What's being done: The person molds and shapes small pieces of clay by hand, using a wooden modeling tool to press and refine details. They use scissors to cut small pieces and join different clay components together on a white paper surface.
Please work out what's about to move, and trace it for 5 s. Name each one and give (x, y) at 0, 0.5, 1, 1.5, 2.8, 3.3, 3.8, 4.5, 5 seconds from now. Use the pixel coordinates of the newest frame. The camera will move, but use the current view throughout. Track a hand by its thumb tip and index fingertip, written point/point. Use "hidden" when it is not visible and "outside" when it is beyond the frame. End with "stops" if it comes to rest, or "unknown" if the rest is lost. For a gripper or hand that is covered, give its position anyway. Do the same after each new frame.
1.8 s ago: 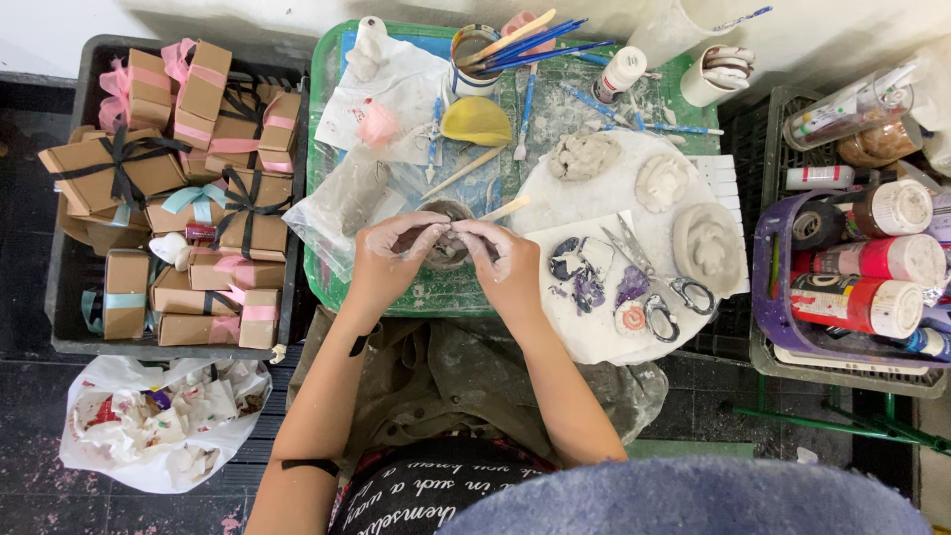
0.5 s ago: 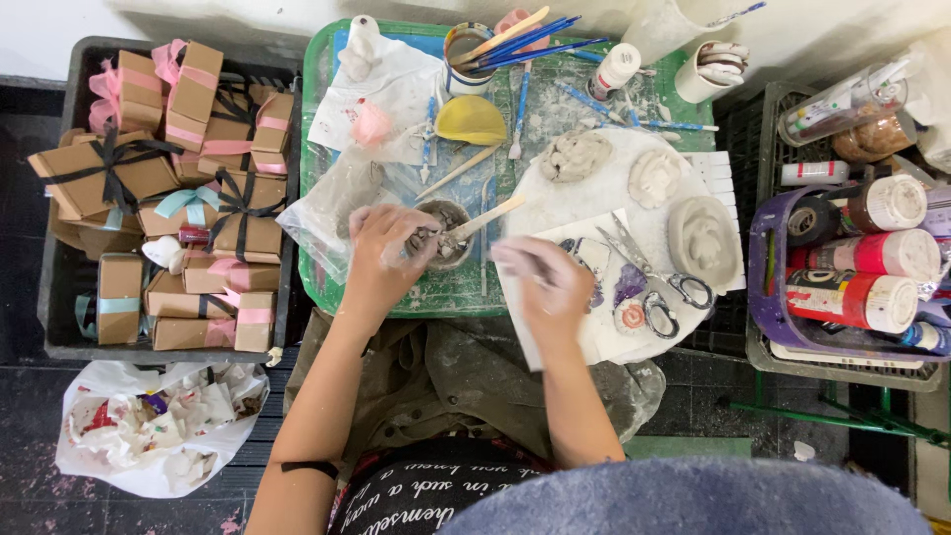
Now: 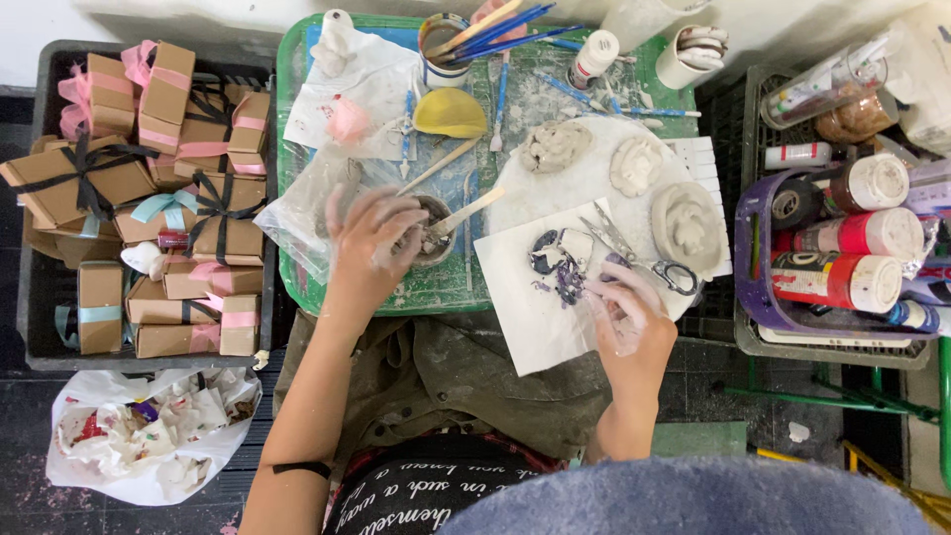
small white clay piece with dark purple coating: hidden hidden hidden (558, 274) (563, 266) (561, 273) (560, 270) (562, 275) (596, 268)
left hand: (421, 229)/(421, 213) (541, 290)/(549, 273) (540, 280)/(547, 248) (552, 283)/(556, 262) (552, 278)/(552, 263) (553, 283)/(554, 270) (544, 270)/(552, 246) (548, 283)/(557, 257) (550, 286)/(556, 266)
right hand: (598, 302)/(597, 282) (573, 307)/(581, 294) (600, 296)/(602, 285) (571, 287)/(575, 267) (567, 283)/(572, 268) (571, 279)/(574, 271) (563, 281)/(572, 262) (572, 284)/(577, 266) (600, 282)/(604, 248)

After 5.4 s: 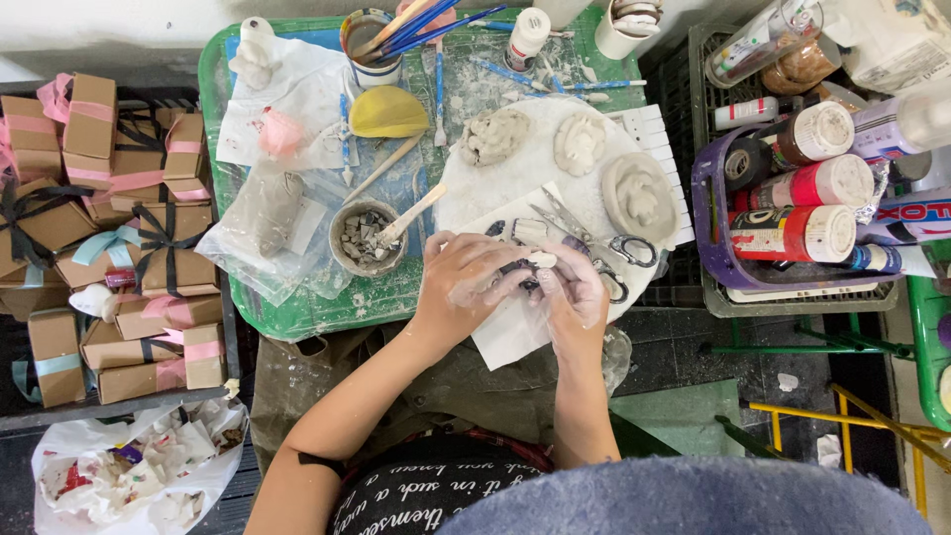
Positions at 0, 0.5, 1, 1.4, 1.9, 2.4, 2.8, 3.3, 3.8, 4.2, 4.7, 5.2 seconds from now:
small white clay piece with dark purple coating: (542, 260) (531, 269) (525, 271) (411, 258) (358, 234) (343, 236) (358, 249) (359, 242) (365, 236) stops
left hand: (524, 277)/(522, 253) (514, 274)/(507, 264) (513, 276)/(505, 262) (408, 271)/(405, 248) (349, 247)/(340, 232) (338, 248)/(333, 225) (351, 261)/(347, 243) (352, 254)/(349, 238) (347, 249)/(355, 230) (352, 245)/(359, 225) (361, 248)/(352, 226) (361, 248)/(358, 228)
right hand: (543, 273)/(547, 245) (536, 277)/(536, 256) (528, 284)/(535, 261) (424, 270)/(421, 249) (371, 241)/(370, 231) (369, 245)/(348, 218) (366, 253)/(361, 236) (373, 246)/(364, 231) (379, 245)/(366, 229) (390, 229)/(371, 223) (378, 248)/(379, 241) (380, 240)/(378, 235)

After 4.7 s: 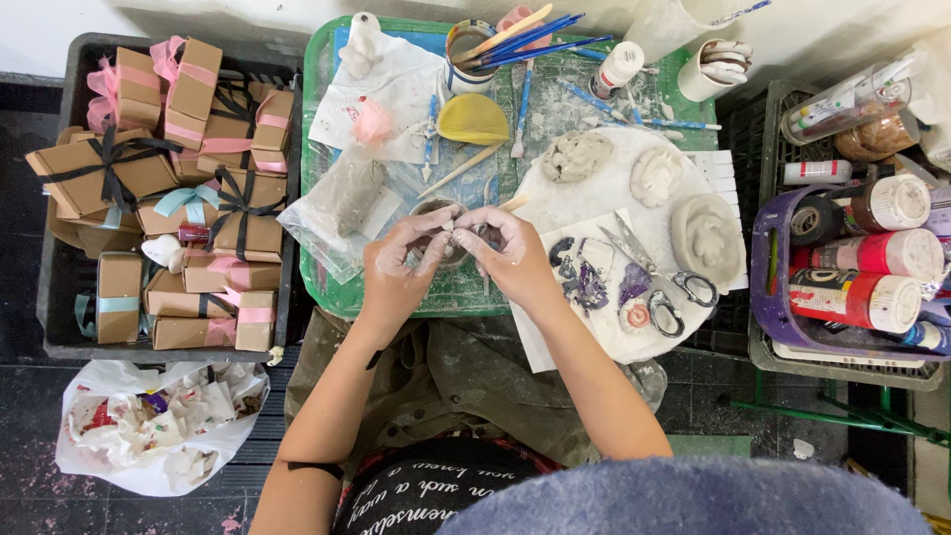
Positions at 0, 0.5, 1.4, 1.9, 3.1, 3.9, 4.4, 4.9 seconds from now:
small white clay piece with dark purple coating: (449, 224) (450, 224) (454, 230) (450, 222) (447, 223) (445, 215) (433, 210) (435, 214)
left hand: (447, 235)/(444, 213) (446, 234)/(446, 216) (452, 238)/(448, 219) (447, 235)/(446, 211) (444, 237)/(444, 215) (436, 213)/(443, 195) (421, 212)/(427, 194) (428, 222)/(429, 206)
right hand: (459, 238)/(459, 231) (463, 230)/(460, 226) (467, 233)/(466, 228) (471, 223)/(463, 219) (479, 233)/(479, 230) (579, 258)/(571, 251) (447, 209)/(448, 202) (443, 224)/(442, 210)

